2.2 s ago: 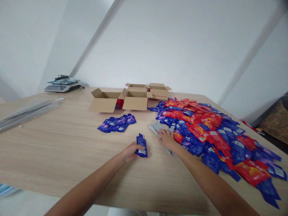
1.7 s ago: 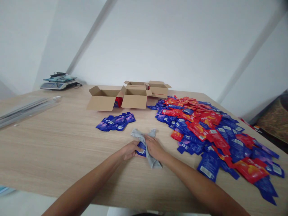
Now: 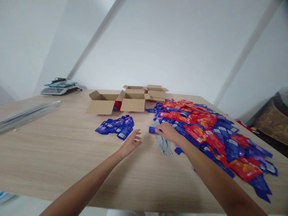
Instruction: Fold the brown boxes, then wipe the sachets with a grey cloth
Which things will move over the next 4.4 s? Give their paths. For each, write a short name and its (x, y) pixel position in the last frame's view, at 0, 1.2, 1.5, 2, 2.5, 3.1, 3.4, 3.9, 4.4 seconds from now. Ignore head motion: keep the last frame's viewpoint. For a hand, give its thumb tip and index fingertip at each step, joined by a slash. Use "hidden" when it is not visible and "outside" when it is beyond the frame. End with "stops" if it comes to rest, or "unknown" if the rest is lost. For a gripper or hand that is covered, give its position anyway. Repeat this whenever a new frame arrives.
grey cloth: (163, 141) (158, 137) (140, 146) (160, 135) (160, 135) (160, 134) (142, 141) (153, 140) (160, 135)
blue sachet: (154, 130) (143, 145) (150, 149) (127, 131) (125, 130) hidden hidden hidden hidden
blue sachet: hidden hidden hidden hidden (168, 123) (140, 142) (144, 145) (146, 150) (139, 135)
left hand: (141, 141)/(140, 133) (134, 147)/(136, 147) (138, 158)/(140, 158) (126, 133)/(123, 134) (133, 138)/(134, 130) (137, 142)/(135, 146) (141, 146)/(141, 147) (138, 156)/(141, 156) (130, 139)/(130, 141)
right hand: (158, 130)/(157, 130) (161, 134)/(154, 129) (146, 157)/(138, 150) (170, 129)/(168, 124) (171, 126)/(170, 122) (160, 135)/(156, 131) (145, 148)/(139, 142) (156, 141)/(149, 137) (164, 137)/(159, 133)

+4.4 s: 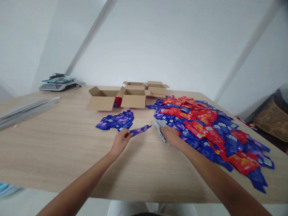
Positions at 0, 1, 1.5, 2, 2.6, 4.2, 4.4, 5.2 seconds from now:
grey cloth: (161, 130) (161, 125) (154, 134) (157, 134) (160, 134) (145, 139) (159, 128) (170, 137)
blue sachet: (140, 130) (132, 126) (132, 126) (132, 126) (132, 126) hidden hidden hidden
blue sachet: hidden (155, 137) (143, 139) (144, 141) (141, 132) (129, 122) (129, 122) hidden
blue sachet: hidden hidden hidden hidden hidden hidden (143, 135) (131, 120)
left hand: (132, 134)/(131, 136) (147, 136)/(146, 134) (140, 138)/(139, 141) (136, 143)/(139, 142) (133, 135)/(135, 136) unknown
right hand: (165, 132)/(159, 129) (155, 127)/(153, 130) (156, 135)/(151, 131) unknown

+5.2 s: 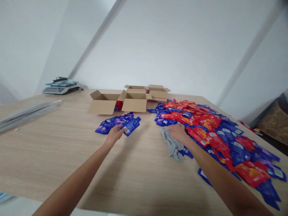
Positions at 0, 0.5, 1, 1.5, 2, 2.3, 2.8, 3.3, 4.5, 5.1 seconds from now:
grey cloth: (172, 144) (172, 147) (172, 147) (152, 151) (160, 142) (164, 151) (169, 153) (168, 149) (149, 154) (166, 144)
blue sachet: (132, 126) (135, 133) (135, 133) (135, 133) (135, 133) (135, 133) hidden hidden hidden hidden
blue sachet: hidden (159, 120) (152, 142) (146, 154) (149, 149) (148, 149) (136, 130) hidden hidden hidden
blue sachet: hidden hidden (154, 124) (154, 124) (154, 124) (154, 124) (152, 125) (145, 143) (142, 147) (129, 131)
left hand: (126, 129)/(124, 128) (130, 142)/(131, 142) (148, 143)/(147, 142) (147, 154)/(145, 156) (140, 159)/(142, 159) (141, 159)/(142, 158) (144, 140)/(144, 132) (137, 135)/(138, 130) (143, 146)/(144, 144) (128, 134)/(131, 139)
right hand: (171, 131)/(167, 130) (167, 122)/(165, 122) (156, 127)/(153, 131) (154, 153)/(145, 144) (163, 140)/(155, 134) (164, 149)/(156, 140) (151, 127)/(152, 122) (159, 149)/(154, 139) (143, 150)/(138, 141) (159, 122)/(156, 118)

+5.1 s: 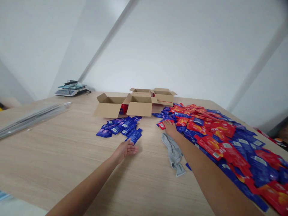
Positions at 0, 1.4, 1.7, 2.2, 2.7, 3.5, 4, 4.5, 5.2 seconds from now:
grey cloth: (173, 152) (172, 149) (158, 176) (177, 161) (177, 161) (164, 174) (159, 152) (186, 153) (182, 150)
red sachet: (164, 124) (151, 151) (153, 157) (137, 135) (137, 129) stops
blue sachet: hidden hidden hidden hidden hidden (152, 163) (150, 159) (141, 138) (131, 140)
left hand: (133, 140)/(135, 144) (148, 156)/(147, 156) (147, 167)/(151, 166) (133, 138)/(131, 132) (146, 140)/(146, 134) (153, 168)/(150, 171) (143, 168)/(146, 168) (134, 140)/(132, 143) (138, 145)/(139, 140)
right hand: (166, 128)/(162, 123) (173, 143)/(165, 136) (156, 167)/(145, 158) (180, 135)/(176, 129) (178, 121)/(175, 121) (157, 162)/(148, 152) (160, 154)/(155, 148) (179, 142)/(178, 144) (177, 124)/(175, 122)

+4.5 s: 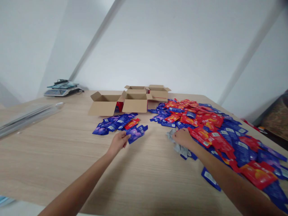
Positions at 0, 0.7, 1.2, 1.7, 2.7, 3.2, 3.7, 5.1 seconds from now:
grey cloth: (179, 143) (175, 140) (175, 140) (151, 153) (178, 146) (176, 142) (176, 142) (173, 144)
blue sachet: (136, 133) (127, 136) (128, 137) (128, 137) hidden hidden hidden hidden
red sachet: hidden hidden (151, 149) (148, 156) (139, 133) (132, 128) (130, 126) (130, 126)
blue sachet: hidden hidden hidden hidden hidden hidden (150, 137) (141, 142)
left hand: (130, 135)/(128, 138) (134, 140)/(135, 136) (153, 153)/(153, 152) (149, 161)/(148, 161) (132, 136)/(131, 137) (134, 139)/(136, 132) (152, 144)/(153, 143) (135, 146)/(134, 148)
right hand: (173, 135)/(173, 137) (171, 118)/(169, 117) (160, 139)/(157, 133) (152, 159)/(144, 150) (174, 134)/(172, 134) (169, 124)/(167, 123) (156, 136)/(154, 135) (171, 141)/(166, 138)

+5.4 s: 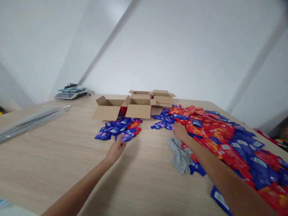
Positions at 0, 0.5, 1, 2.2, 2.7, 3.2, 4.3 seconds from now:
grey cloth: (181, 155) (181, 155) (176, 153) (173, 150) (183, 155) (183, 155) (167, 150)
blue sachet: (126, 136) (125, 151) stops
blue sachet: hidden (176, 129) (151, 163) (153, 155) (131, 140) stops
blue sachet: hidden hidden (173, 129) (173, 129) (170, 127) (163, 142) (142, 156)
left hand: (127, 142)/(127, 138) (143, 151)/(142, 154) (154, 162)/(153, 160) (141, 161)/(143, 161) (133, 154)/(139, 147) (149, 149)/(152, 146) (143, 152)/(142, 153)
right hand: (175, 131)/(173, 125) (177, 128)/(174, 128) (179, 156)/(171, 148) (172, 156)/(164, 150) (175, 131)/(172, 127) (168, 141)/(164, 140) (169, 146)/(162, 140)

